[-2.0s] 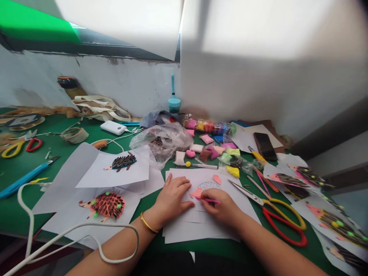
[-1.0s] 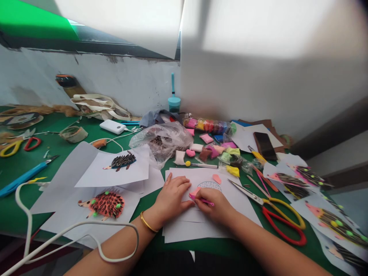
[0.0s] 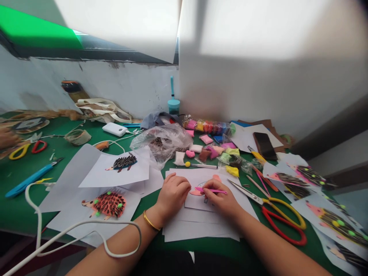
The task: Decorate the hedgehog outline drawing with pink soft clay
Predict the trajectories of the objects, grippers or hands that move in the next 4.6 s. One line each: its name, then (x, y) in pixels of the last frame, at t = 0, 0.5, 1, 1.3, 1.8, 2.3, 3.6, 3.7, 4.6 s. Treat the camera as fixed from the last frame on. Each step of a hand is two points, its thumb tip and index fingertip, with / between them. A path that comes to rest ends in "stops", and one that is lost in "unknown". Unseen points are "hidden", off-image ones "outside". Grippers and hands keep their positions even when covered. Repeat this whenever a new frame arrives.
pink sculpting tool: (213, 191) (221, 186) (233, 177) (229, 183) (222, 186) (221, 193) (221, 194) (221, 194) (216, 192)
left hand: (189, 187)/(191, 189) (188, 187)/(190, 191) (183, 181)/(181, 187) (186, 183)/(188, 186) (189, 193)/(193, 192) (197, 199)/(200, 199) (200, 203)/(203, 206) (199, 201)/(203, 203) (192, 196)/(196, 197)
right hand: (203, 189)/(204, 191) (210, 183)/(210, 189) (225, 174)/(222, 173) (222, 181)/(218, 179) (221, 186)/(214, 178) (216, 190)/(210, 185) (216, 191)/(210, 185) (216, 191)/(210, 185) (216, 194)/(206, 186)

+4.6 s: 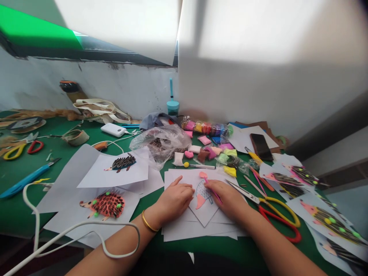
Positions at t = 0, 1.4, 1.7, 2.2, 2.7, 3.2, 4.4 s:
pink sculpting tool: (214, 192) (221, 218) (222, 218) (221, 216) (220, 216) (219, 217) (215, 215)
left hand: (191, 196)/(194, 197) (200, 213)/(201, 216) (202, 214)/(204, 215) (202, 211)/(208, 209) (202, 207)/(205, 207) (197, 201)/(201, 200) (196, 204)/(196, 208)
right hand: (214, 194)/(204, 186) (216, 213)/(212, 214) stops

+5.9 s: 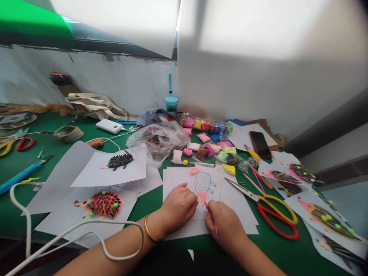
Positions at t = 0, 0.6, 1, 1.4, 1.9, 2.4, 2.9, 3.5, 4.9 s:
pink sculpting tool: (212, 218) (213, 217) (215, 223) (224, 207) (221, 208) (214, 220) (219, 191) (218, 180) (221, 179)
small lump of pink clay: (194, 171) (194, 171) (194, 171) (194, 171) (194, 171) (194, 171) (194, 171) (194, 171) (211, 177)
left hand: (195, 203)/(195, 205) (195, 203)/(195, 205) (195, 203)/(196, 205) (199, 207)/(202, 210) (201, 211)/(201, 215) (186, 188)/(190, 186) (184, 179)/(185, 181) (181, 185)/(183, 186) (209, 177)/(205, 177)
right hand: (213, 212)/(209, 215) (213, 211)/(210, 214) (214, 217)/(211, 220) (220, 204)/(216, 197) (218, 205)/(214, 198) (209, 215)/(203, 207) (214, 189)/(209, 183) (213, 179)/(209, 175) (209, 178)/(211, 178)

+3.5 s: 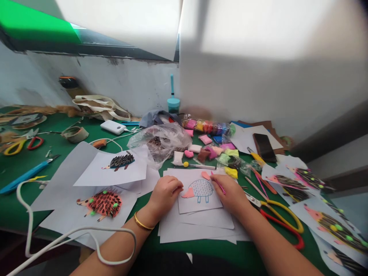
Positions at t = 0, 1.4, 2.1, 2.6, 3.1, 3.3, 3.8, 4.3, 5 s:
pink sculpting tool: (219, 183) (221, 182) (224, 186) (219, 172) (218, 175) (216, 173) (216, 174) (216, 173) (224, 184)
small lump of pink clay: (206, 176) (208, 180) (213, 185) hidden hidden hidden hidden hidden hidden
left hand: (181, 187)/(182, 188) (209, 180)/(206, 179) (215, 186)/(212, 186) (198, 169)/(198, 167) (181, 157)/(178, 157) (185, 158)/(185, 155) (187, 160)/(187, 157) (192, 166)/(193, 168) (198, 175)/(201, 171)
right hand: (214, 182)/(209, 178) (209, 181)/(212, 181) (210, 186)/(214, 183) (226, 181)/(214, 176) (225, 180)/(219, 180) (222, 182)/(214, 180) (217, 181)/(213, 179) (214, 184)/(211, 183) (204, 157)/(196, 151)

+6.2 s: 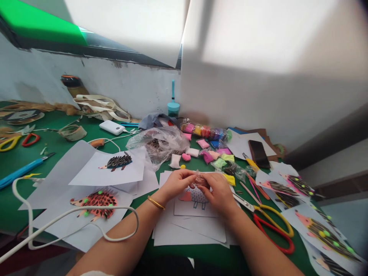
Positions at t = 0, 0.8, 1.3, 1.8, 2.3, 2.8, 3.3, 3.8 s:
left hand: (198, 177)/(199, 179) (198, 180)/(195, 185) (195, 179)/(195, 183) (201, 181)/(192, 184) (203, 190)/(196, 193) (200, 180)/(196, 185) (199, 181)/(202, 178) (199, 181)/(201, 183)
right hand: (198, 186)/(198, 175) (201, 183)/(199, 177) (201, 185)/(199, 176) (204, 186)/(204, 178) (203, 187)/(204, 193) (198, 194)/(201, 171) (200, 186)/(200, 170) (198, 190)/(196, 173)

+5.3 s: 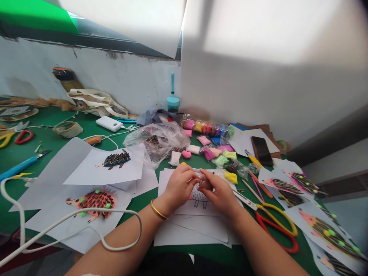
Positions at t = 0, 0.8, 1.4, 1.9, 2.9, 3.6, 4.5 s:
small bag of brown clay: (205, 182) (209, 178) (207, 177) (206, 177) (212, 164) (205, 162) (205, 162)
left hand: (198, 178)/(199, 181) (195, 175)/(203, 173) (192, 177)/(202, 172) (198, 178)/(200, 175) (194, 168)/(196, 168) (196, 172)/(196, 176) (201, 178)/(202, 171)
right hand: (201, 187)/(199, 170) (203, 183)/(205, 165) (202, 183)/(204, 165) (204, 181)/(206, 165) (211, 164)/(207, 161) (210, 184)/(203, 177) (204, 186)/(200, 182)

